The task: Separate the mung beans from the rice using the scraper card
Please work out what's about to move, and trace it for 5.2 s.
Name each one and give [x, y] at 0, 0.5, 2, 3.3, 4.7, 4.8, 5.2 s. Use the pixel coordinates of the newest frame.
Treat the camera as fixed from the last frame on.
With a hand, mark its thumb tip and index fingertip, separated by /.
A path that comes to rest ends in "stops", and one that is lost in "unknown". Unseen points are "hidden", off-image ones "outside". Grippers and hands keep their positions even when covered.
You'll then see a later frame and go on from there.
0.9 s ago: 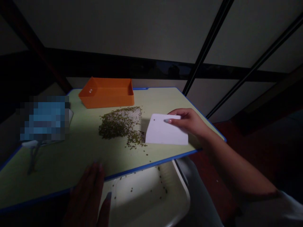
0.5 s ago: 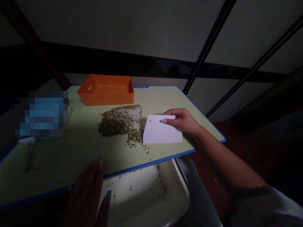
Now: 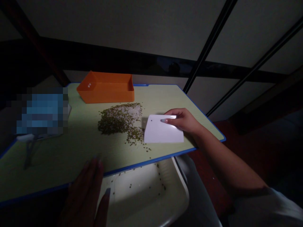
white plastic scraper card: [163, 129] [164, 131] [162, 141] [161, 132] [162, 142] [162, 136] [164, 128]
right hand: [162, 122]/[164, 119] [162, 124]/[163, 121] [161, 133]/[160, 129] [161, 126]/[162, 123] [161, 133]/[163, 130] [162, 129]/[165, 127] [165, 120]/[166, 118]

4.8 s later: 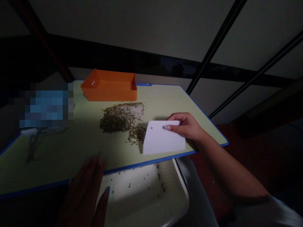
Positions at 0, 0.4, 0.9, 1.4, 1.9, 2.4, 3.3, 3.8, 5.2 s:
white plastic scraper card: [164, 137] [166, 129] [165, 132] [166, 130] [164, 132] [165, 131] [165, 130] stops
right hand: [164, 130]/[167, 127] [167, 120]/[168, 119] [165, 124]/[167, 122] [166, 123]/[167, 122] [164, 126]/[166, 123] [165, 123]/[167, 122] [166, 122]/[168, 122] [166, 125]/[169, 123] [167, 123]/[171, 123]

